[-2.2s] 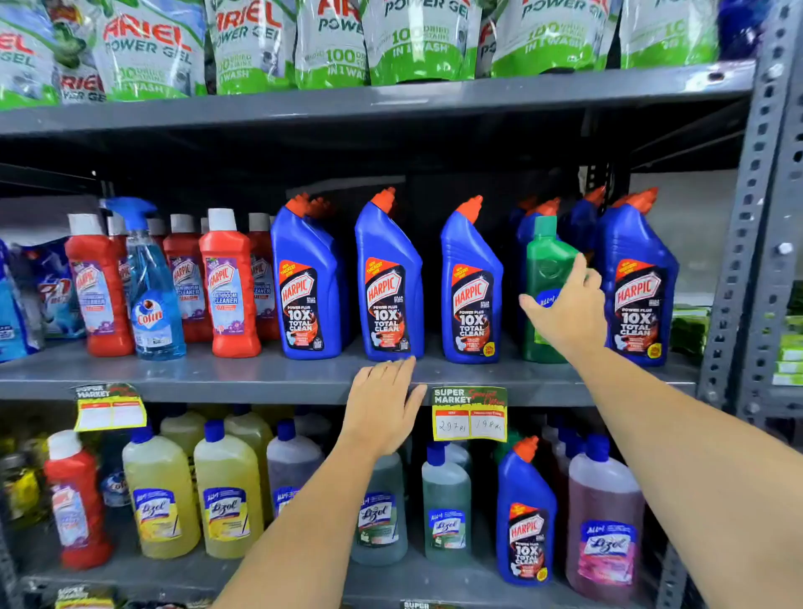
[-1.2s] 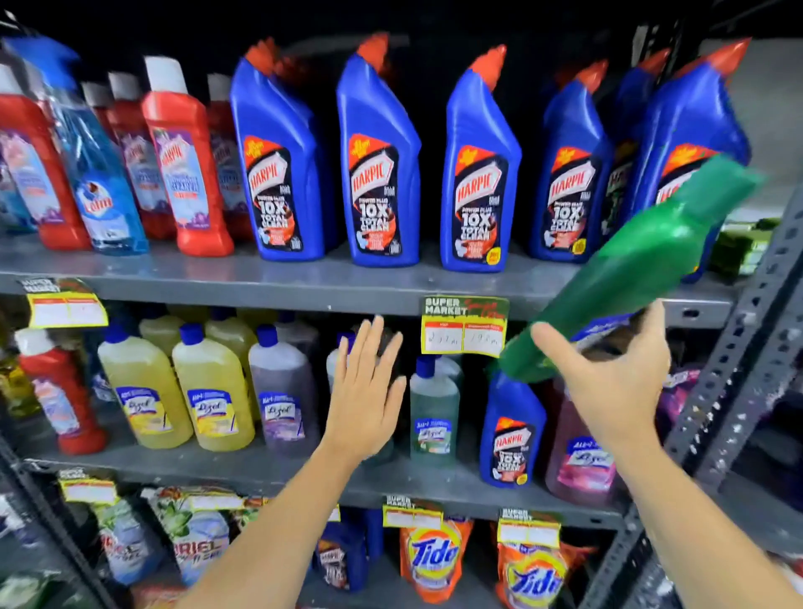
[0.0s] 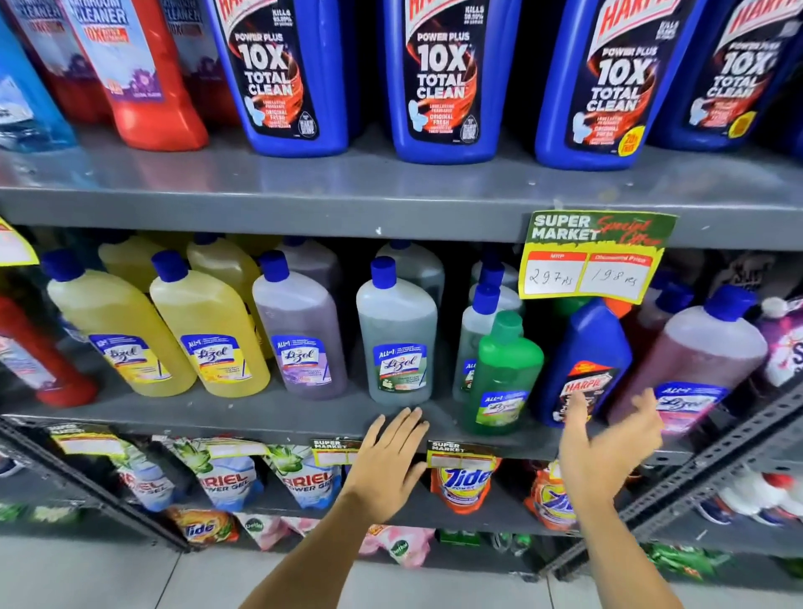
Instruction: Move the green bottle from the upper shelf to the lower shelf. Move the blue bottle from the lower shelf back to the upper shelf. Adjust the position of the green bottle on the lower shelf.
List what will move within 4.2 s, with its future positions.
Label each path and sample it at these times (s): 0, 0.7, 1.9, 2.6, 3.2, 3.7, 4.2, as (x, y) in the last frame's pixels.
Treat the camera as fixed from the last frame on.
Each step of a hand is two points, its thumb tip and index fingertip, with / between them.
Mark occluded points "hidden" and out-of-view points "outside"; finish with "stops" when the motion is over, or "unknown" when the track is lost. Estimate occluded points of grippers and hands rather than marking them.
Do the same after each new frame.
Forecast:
blue Harpic toilet cleaner bottle: (585, 364) (598, 376) outside outside outside (787, 25) (787, 25)
left hand: (423, 458)/(423, 419) (435, 456)/(429, 412) (532, 230)/(508, 187) (529, 223)/(506, 192) (528, 220)/(507, 186) (446, 440)/(445, 401) (442, 463)/(429, 420)
right hand: (575, 396)/(637, 393) (545, 401)/(631, 388) (696, 115)/outside (669, 118)/outside (678, 111)/outside (510, 369)/(571, 343) (474, 405)/(532, 372)

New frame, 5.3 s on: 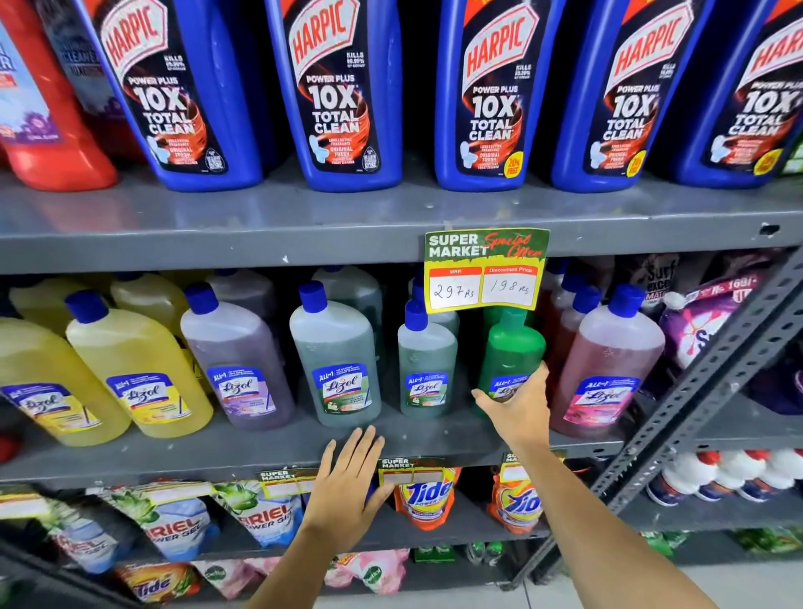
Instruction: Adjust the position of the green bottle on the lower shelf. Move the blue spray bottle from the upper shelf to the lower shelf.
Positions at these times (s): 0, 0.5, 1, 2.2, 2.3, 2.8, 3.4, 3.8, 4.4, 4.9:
blue Colin spray bottle: hidden hidden hidden hidden outside outside outside (70, 401) (83, 398) outside
left hand: (390, 479)/(379, 434) (393, 478)/(374, 440) (211, 411)/(210, 346) outside outside outside outside (1, 511)/(41, 485) (19, 513)/(43, 465) outside/(1, 482)
right hand: (472, 392)/(527, 361) (479, 400)/(543, 375) (346, 283)/(404, 216) outside outside outside outside (80, 458)/(111, 406) (96, 439)/(146, 414) (18, 426)/(70, 425)

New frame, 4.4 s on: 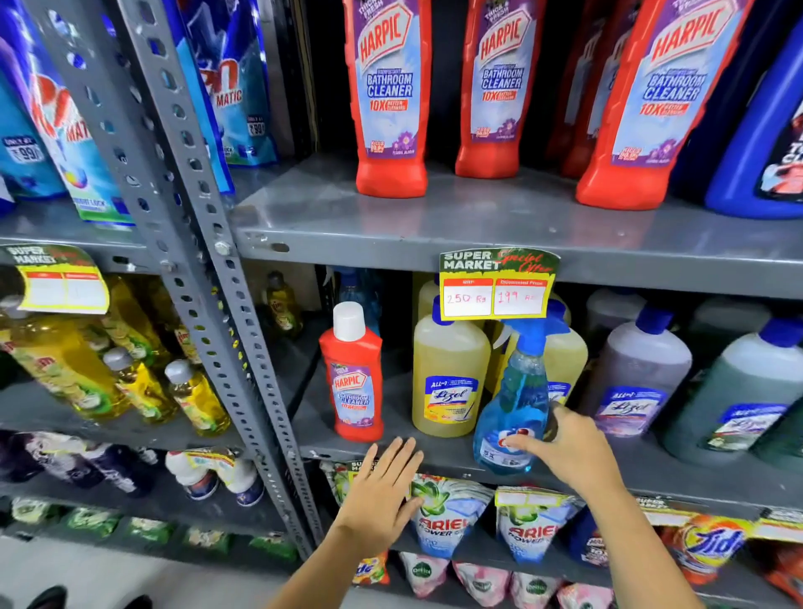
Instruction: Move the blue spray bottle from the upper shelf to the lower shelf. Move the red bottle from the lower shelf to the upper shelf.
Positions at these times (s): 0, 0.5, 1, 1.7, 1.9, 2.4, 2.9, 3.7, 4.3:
red Harpic bathroom cleaner bottle: (353, 375) (353, 375) (353, 375) (409, 389) (514, 287) (580, 29) (550, 54) (509, 61) (508, 56)
left hand: (422, 494)/(418, 451) (390, 496)/(381, 459) (358, 479)/(334, 435) (371, 491)/(351, 436) (390, 420)/(380, 362) (395, 252)/(381, 220) stops
right hand: (504, 439)/(534, 420) (550, 425)/(565, 429) (366, 385)/(390, 367) (392, 425)/(413, 384) (481, 333)/(512, 287) (551, 61)/(586, 29) (512, 212)/(532, 134) (489, 180)/(505, 117) (481, 183)/(513, 123)

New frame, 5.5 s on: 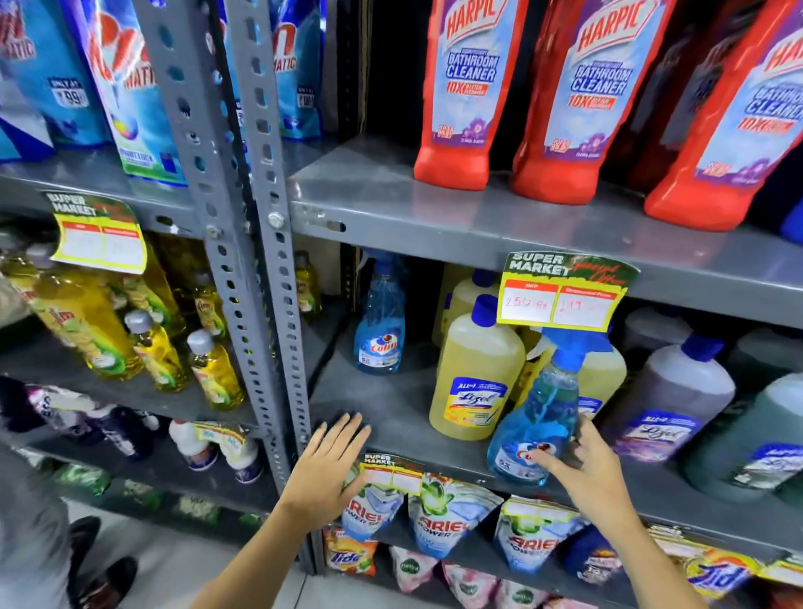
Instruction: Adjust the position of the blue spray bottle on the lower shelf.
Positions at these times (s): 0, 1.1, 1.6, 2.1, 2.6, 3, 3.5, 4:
blue Colin spray bottle: (543, 412) (422, 374) (397, 363) (377, 342) (361, 344) stops
right hand: (530, 460)/(549, 416) (419, 390)/(460, 362) (403, 365)/(432, 345) (380, 343)/(403, 321) (363, 347)/(381, 323) stops

